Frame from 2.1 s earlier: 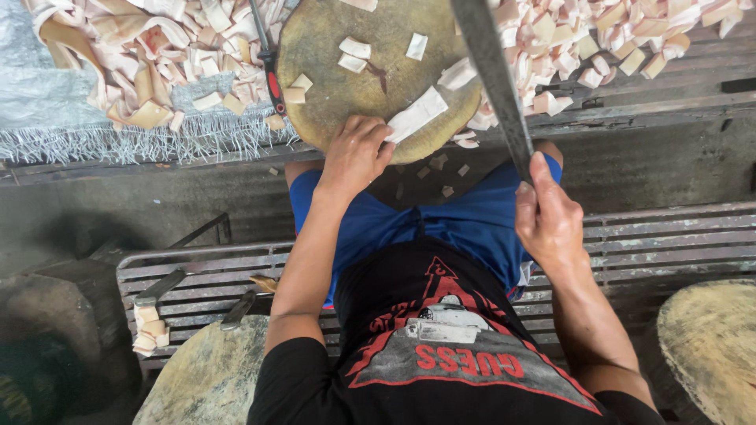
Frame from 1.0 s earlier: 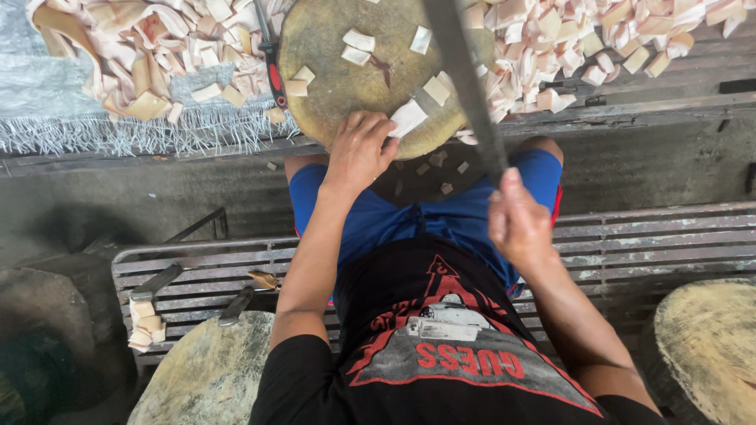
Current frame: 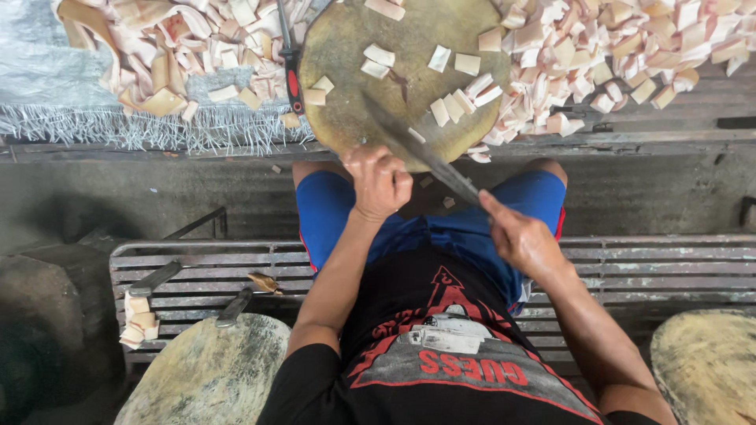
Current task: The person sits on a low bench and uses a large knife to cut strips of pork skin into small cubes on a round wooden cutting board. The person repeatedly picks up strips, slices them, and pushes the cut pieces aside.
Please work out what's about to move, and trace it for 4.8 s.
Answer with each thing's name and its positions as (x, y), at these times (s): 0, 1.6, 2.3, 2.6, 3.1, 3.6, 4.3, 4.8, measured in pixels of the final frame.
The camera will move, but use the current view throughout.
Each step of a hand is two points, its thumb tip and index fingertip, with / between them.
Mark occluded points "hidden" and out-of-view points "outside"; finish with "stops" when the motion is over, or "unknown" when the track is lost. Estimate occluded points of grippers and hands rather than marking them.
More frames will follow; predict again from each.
large knife: (441, 169) outside stops
bunch of pork skin strips: hidden outside outside outside outside outside outside (331, 40)
left hand: (403, 164)/(398, 157) outside outside outside outside outside outside (303, 16)/(308, 20)
right hand: (498, 217)/(490, 184) outside outside outside outside outside outside (367, 28)/outside

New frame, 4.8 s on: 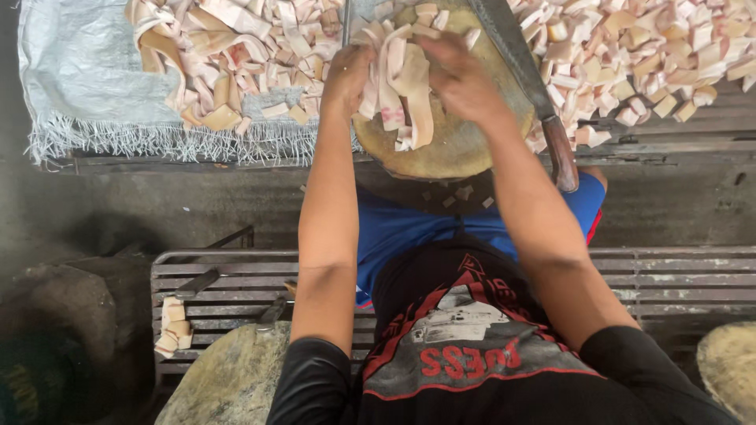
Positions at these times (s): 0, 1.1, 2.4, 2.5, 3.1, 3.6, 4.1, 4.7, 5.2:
large knife: (527, 73) (602, 140) (561, 150) (600, 152) (622, 166) (619, 165) (590, 166) (525, 202) (654, 134)
bunch of pork skin strips: (396, 80) (462, 99) stops
pork skin strip: hidden (458, 75) (512, 157) (508, 159) (510, 156) (513, 155) (509, 156) hidden hidden
left hand: (371, 54)/(374, 57) (445, 88)/(453, 64) (483, 176)/(485, 151) (481, 175)/(479, 159) (486, 172)/(490, 155) (497, 166)/(499, 146) (500, 165)/(499, 143) (454, 102)/(455, 92) (505, 126)/(530, 90)
right hand: (434, 75)/(423, 36) (588, 191)/(596, 176) (581, 242)/(596, 202) (604, 240)/(630, 208) (603, 245)/(633, 224) (600, 246)/(638, 227) (589, 251)/(621, 227) (563, 280)/(567, 244) (650, 186)/(675, 152)

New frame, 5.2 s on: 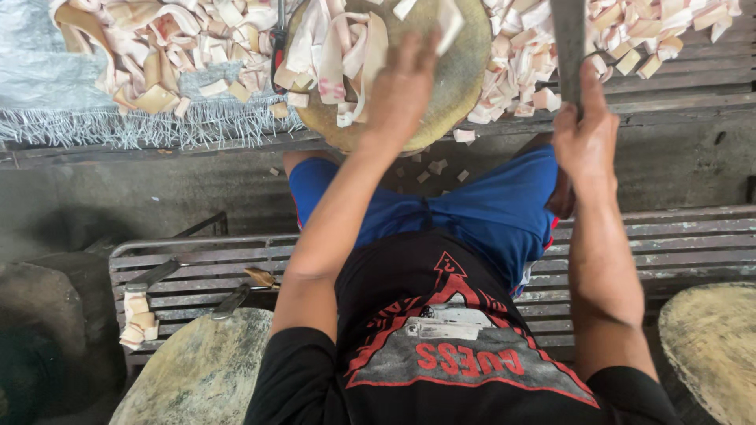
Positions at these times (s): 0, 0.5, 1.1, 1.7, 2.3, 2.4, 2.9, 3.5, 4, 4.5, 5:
large knife: (571, 53) (564, 80) (474, 96) (482, 86) (506, 86) (467, 103) (459, 138) (526, 63) (523, 82) (472, 98) (457, 92)
pork skin strip: (448, 24) (455, 85) (441, 97) (434, 103) (435, 103) (434, 105) hidden hidden hidden hidden hidden
pork skin strip: hidden (376, 61) (376, 61) (376, 61) (376, 61) (376, 61) (369, 54) (449, 80) (449, 97) (444, 99) (439, 97)
left hand: (414, 77)/(429, 32) (433, 110)/(444, 78) (429, 123)/(421, 87) (418, 122)/(415, 106) (427, 116)/(422, 99) (419, 113)/(411, 90) (369, 86)/(359, 62) (416, 107)/(428, 88) (405, 126)/(423, 111) (412, 123)/(424, 109) (414, 120)/(426, 105)
right hand: (573, 109)/(589, 67) (552, 161)/(577, 129) (515, 186)/(521, 142) (513, 180)/(517, 140) (522, 181)/(539, 149) (502, 195)/(508, 156) (504, 210)/(503, 172) (538, 144)/(551, 103) (532, 167)/(547, 129) (511, 177)/(517, 134) (501, 185)/(498, 143)

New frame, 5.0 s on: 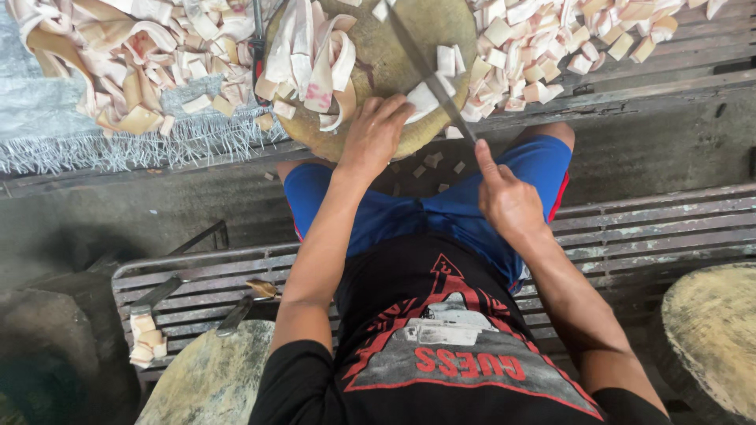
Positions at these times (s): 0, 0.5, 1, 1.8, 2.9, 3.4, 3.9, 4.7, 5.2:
large knife: (439, 94) (443, 99) (442, 111) (423, 156) (504, 78) (505, 85) (490, 90) (478, 95) (436, 114)
pork skin strip: (423, 100) (410, 112) (406, 116) (401, 118) hidden hidden hidden hidden hidden
pork skin strip: hidden hidden hidden (302, 45) (432, 99) (418, 110) (411, 114) (403, 117) (401, 115)
left hand: (398, 125)/(409, 109) (397, 142)/(397, 117) (392, 135)/(395, 124) (320, 87)/(309, 65) (393, 132)/(404, 116) (385, 149)/(388, 124) (383, 150)/(384, 131) (387, 145)/(388, 128) (392, 139)/(394, 123)
right hand: (490, 186)/(484, 145) (488, 182)/(486, 141) (486, 194)/(483, 153) (487, 218)/(475, 183) (524, 168)/(536, 133) (520, 173)/(528, 137) (511, 178)/(519, 143) (500, 186)/(508, 150) (482, 195)/(481, 157)

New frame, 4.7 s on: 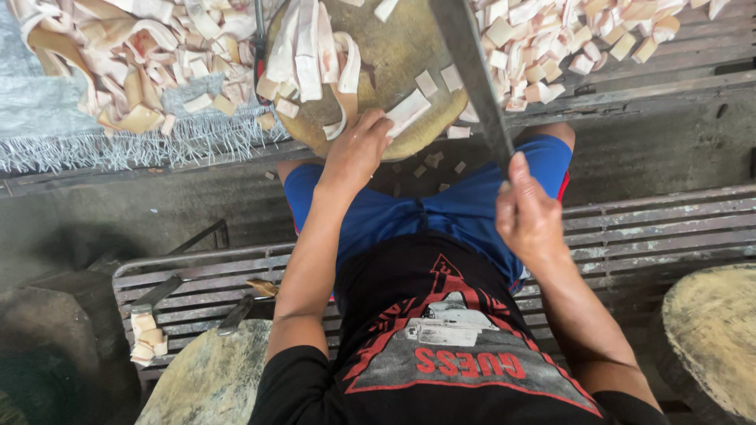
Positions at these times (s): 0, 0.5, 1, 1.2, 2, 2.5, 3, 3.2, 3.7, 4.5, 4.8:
large knife: (480, 92) (437, 112) (423, 130) (446, 111) (558, 43) (558, 65) (504, 77) (535, 80) (460, 102) (483, 94) (469, 98)
pork skin strip: (350, 63) (350, 63) (350, 63) (350, 63) (356, 64) (415, 33) (427, 100) (429, 102) (421, 107) (414, 107) (409, 112)
left hand: (388, 143)/(389, 126) (394, 137)/(395, 121) (400, 135)/(393, 121) (389, 127)/(387, 118) (372, 93)/(344, 68) (396, 61)/(398, 49) (399, 133)/(389, 107) (397, 135)/(392, 110) (395, 133)/(391, 113) (403, 124)/(396, 109) (403, 121)/(397, 107)
right hand: (502, 184)/(510, 148) (484, 193)/(483, 155) (479, 207)/(472, 164) (488, 196)/(488, 154) (563, 107)/(578, 67) (558, 134)/(577, 89) (528, 161)/(539, 122) (533, 164)/(549, 128) (505, 176)/(508, 136) (502, 182)/(515, 146) (502, 186)/(506, 149)

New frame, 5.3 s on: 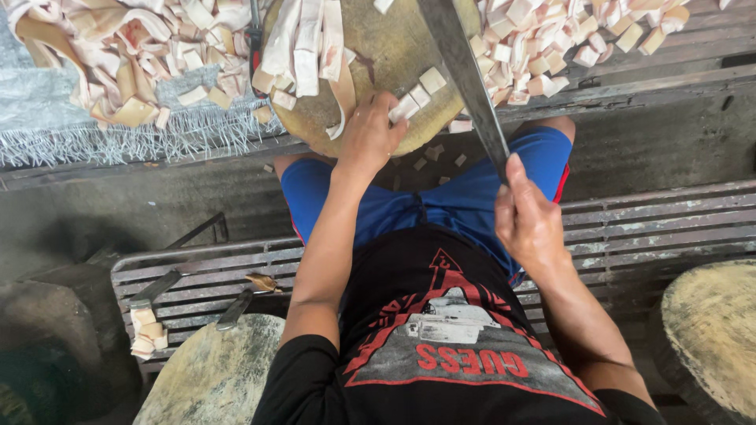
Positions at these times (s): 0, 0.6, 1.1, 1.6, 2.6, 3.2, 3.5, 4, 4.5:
large knife: (476, 97) (430, 147) (505, 64) (503, 72) (474, 91) (439, 104) (450, 101) (436, 134) (473, 71)
pork skin strip: (343, 97) (337, 103) (414, 67) (409, 98) (395, 114) (400, 108) (394, 115) (393, 117) hidden
left hand: (404, 122)/(393, 106) (344, 125)/(325, 102) (383, 67)/(383, 74) (394, 118)/(396, 111) (380, 137)/(377, 117) (391, 131)/(384, 118) (385, 134)/(376, 120) (316, 88)/(310, 71) (367, 67)/(341, 43)
right hand: (501, 190)/(509, 155) (489, 214)/(481, 178) (528, 132)/(532, 92) (532, 158)/(541, 121) (506, 190)/(514, 153) (485, 192)/(484, 154) (491, 197)/(494, 162) (486, 213)/(484, 179) (514, 141)/(509, 105)

